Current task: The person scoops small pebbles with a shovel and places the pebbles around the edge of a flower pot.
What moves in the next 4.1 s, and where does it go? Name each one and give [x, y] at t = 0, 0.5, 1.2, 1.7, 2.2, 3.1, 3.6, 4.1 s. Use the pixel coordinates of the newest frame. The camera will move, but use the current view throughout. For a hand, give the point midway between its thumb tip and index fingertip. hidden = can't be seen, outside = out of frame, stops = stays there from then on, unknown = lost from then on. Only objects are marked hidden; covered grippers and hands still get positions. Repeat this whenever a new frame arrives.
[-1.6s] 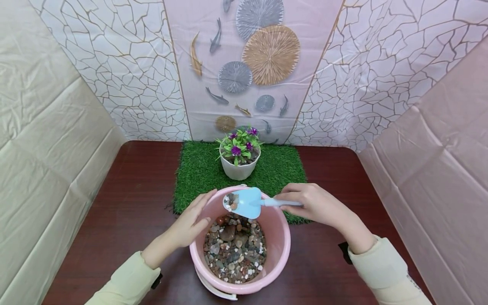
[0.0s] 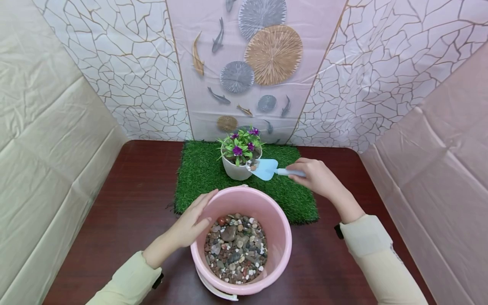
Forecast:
light blue plastic shovel: [271, 170] [276, 167] [275, 159] [271, 152] [268, 147] [270, 149] [273, 151] [276, 152]
right hand: [292, 173] [295, 169] [289, 162] [283, 154] [280, 148] [283, 150] [287, 153] [290, 154]

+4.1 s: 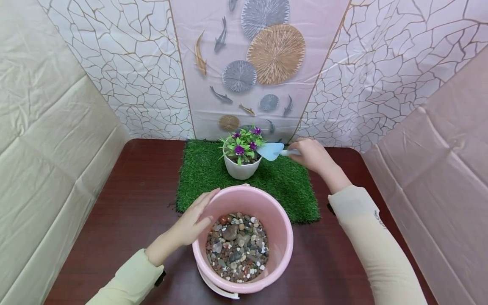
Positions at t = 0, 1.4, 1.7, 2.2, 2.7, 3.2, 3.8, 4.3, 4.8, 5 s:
light blue plastic shovel: [278, 152] [273, 160] [268, 165] [256, 176] [252, 191] [255, 219] [246, 226] [234, 234] stops
right hand: [292, 154] [296, 165] [293, 171] [283, 183] [280, 197] [276, 219] [263, 226] [253, 236] stops

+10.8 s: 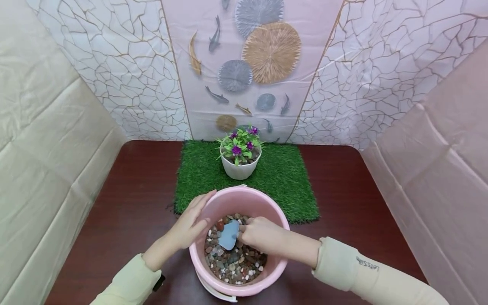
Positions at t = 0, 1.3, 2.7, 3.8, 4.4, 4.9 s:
light blue plastic shovel: [231, 234] [230, 232] [237, 224] [246, 209] [251, 202] [259, 193]
right hand: [248, 240] [254, 238] [266, 233] [275, 217] [280, 211] [287, 203]

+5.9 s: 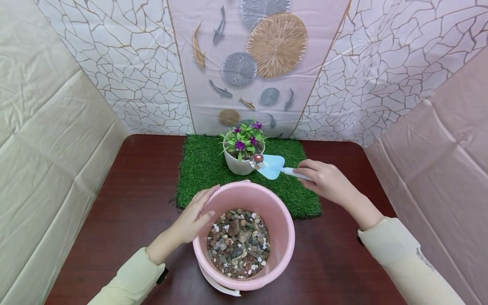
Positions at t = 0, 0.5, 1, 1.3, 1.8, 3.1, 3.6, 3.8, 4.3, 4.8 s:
light blue plastic shovel: [278, 169] [283, 161] [281, 156] [277, 157] [269, 155] [264, 154] [269, 151] [271, 151] [275, 151] [282, 154]
right hand: [301, 176] [302, 167] [298, 162] [294, 162] [285, 157] [279, 154] [285, 152] [286, 153] [291, 152] [302, 157]

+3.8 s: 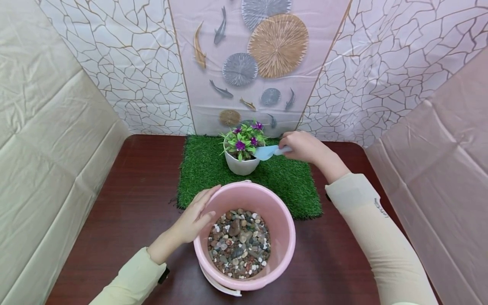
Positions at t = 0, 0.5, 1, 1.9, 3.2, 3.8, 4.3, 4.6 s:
light blue plastic shovel: [271, 152] [275, 151] [282, 155] [267, 197] [262, 233] [261, 230] [259, 222] [259, 221]
right hand: [287, 153] [292, 152] [303, 157] [297, 197] [274, 230] [274, 226] stops

